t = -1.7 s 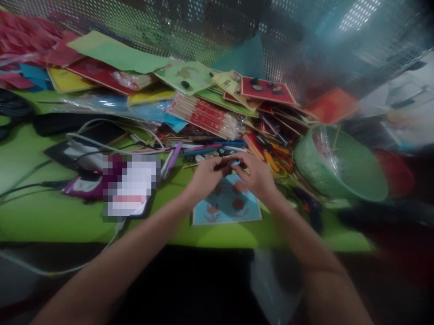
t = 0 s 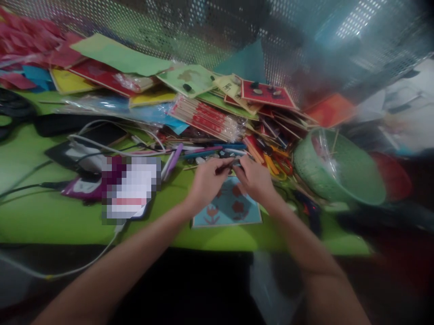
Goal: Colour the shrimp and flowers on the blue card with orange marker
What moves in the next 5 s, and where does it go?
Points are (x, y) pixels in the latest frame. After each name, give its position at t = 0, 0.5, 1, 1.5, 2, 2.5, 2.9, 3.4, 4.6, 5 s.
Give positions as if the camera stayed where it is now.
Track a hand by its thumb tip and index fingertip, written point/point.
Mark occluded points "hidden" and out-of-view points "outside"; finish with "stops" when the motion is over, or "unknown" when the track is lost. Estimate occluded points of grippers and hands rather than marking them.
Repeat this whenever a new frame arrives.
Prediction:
small light blue pebble: (235, 162) (234, 163) (235, 163) (235, 163) (235, 164) (235, 163) (234, 162) (234, 161) (218, 162) hidden
left hand: (228, 169)/(236, 161) (229, 171)/(238, 165) (227, 172)/(238, 164) (227, 173)/(239, 163) (230, 171)/(236, 165) (239, 166)/(238, 165) (233, 168)/(233, 163) (236, 167)/(236, 167) (212, 163)/(215, 164) (217, 184)/(219, 182)
right hand: (233, 165)/(238, 169) (235, 167)/(236, 170) (235, 167)/(235, 171) (235, 167)/(236, 172) (238, 169)/(239, 177) (240, 164)/(241, 176) (234, 166)/(240, 170) (239, 167)/(240, 173) (256, 149)/(257, 152) (258, 156)/(254, 156)

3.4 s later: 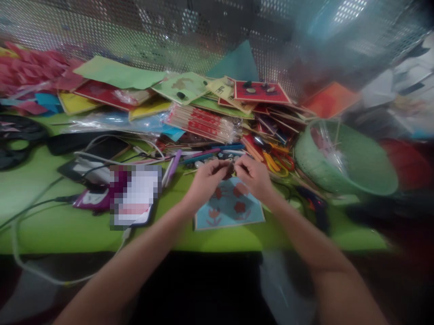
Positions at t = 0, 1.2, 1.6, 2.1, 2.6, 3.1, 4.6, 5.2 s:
small light blue pebble: (231, 162) (216, 164) hidden hidden hidden hidden hidden hidden
small white pebble: hidden hidden hidden hidden hidden hidden (209, 157) (221, 159)
left hand: (233, 168)/(234, 168) (211, 166)/(214, 166) (217, 186)/(220, 183) (203, 170)/(207, 166) (205, 167)/(207, 163) (209, 165)/(211, 162) (205, 162)/(209, 158) (224, 160)/(219, 159)
right hand: (236, 168)/(238, 173) (252, 148)/(254, 151) (256, 155)/(251, 155) (261, 177)/(256, 175) unknown

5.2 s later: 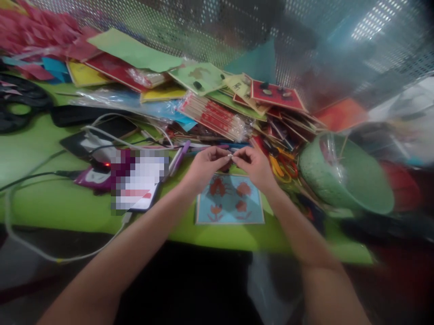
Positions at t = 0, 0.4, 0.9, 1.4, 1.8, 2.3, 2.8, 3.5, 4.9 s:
small white pebble: (231, 156) (233, 158) (234, 160) stops
left hand: (235, 158)/(228, 156) (237, 161)/(232, 158) (240, 162)/(233, 160) stops

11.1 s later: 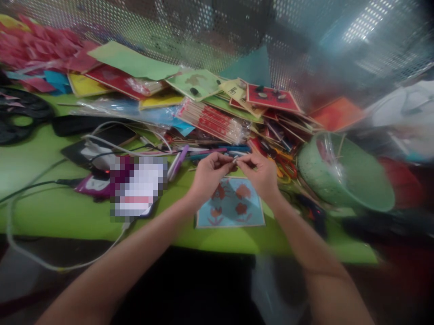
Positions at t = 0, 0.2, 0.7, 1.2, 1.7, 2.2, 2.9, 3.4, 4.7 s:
small grey pebble: hidden hidden hidden hidden hidden (218, 158) (233, 163) (229, 161) (233, 159)
left hand: (239, 164)/(231, 163) (240, 167)/(231, 165) (239, 164)/(232, 163) (233, 159)/(231, 154) (210, 162)/(216, 159) (216, 160)/(220, 158) (232, 167)/(230, 169) (235, 162)/(228, 166) (235, 159)/(231, 164)
right hand: (238, 162)/(236, 163) (240, 164)/(238, 168) (241, 162)/(241, 166) (243, 159)/(242, 160) (234, 178)/(230, 178) (235, 177)/(230, 179) (232, 166)/(235, 166) (253, 152)/(226, 150) (234, 162)/(239, 160)

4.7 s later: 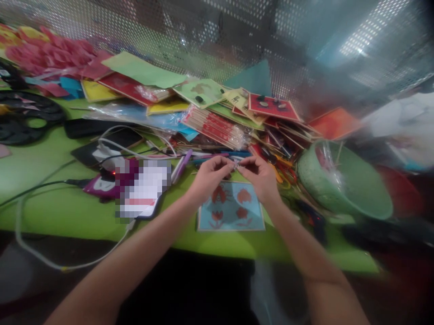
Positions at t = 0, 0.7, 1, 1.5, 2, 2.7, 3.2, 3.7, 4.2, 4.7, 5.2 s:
small grey pebble: (235, 164) (229, 160) (201, 141) (201, 140) (212, 140) (234, 161) (235, 165) (222, 155) hidden hidden hidden
left hand: (237, 164)/(233, 168) (231, 158)/(231, 164) (203, 136)/(206, 145) (203, 138)/(205, 143) (213, 137)/(214, 143) (233, 161)/(234, 161) (238, 165)/(233, 167) (222, 156)/(219, 158) (203, 167)/(205, 167) (203, 169)/(203, 167) (201, 163)/(203, 164)
right hand: (236, 167)/(241, 165) (256, 188)/(259, 188) (283, 283)/(286, 290) (263, 210)/(260, 209) (244, 167)/(242, 164) (236, 162)/(235, 157) (233, 167)/(236, 162) (243, 160)/(242, 153) (238, 169)/(233, 168) (227, 163)/(224, 162) (231, 162)/(231, 158)

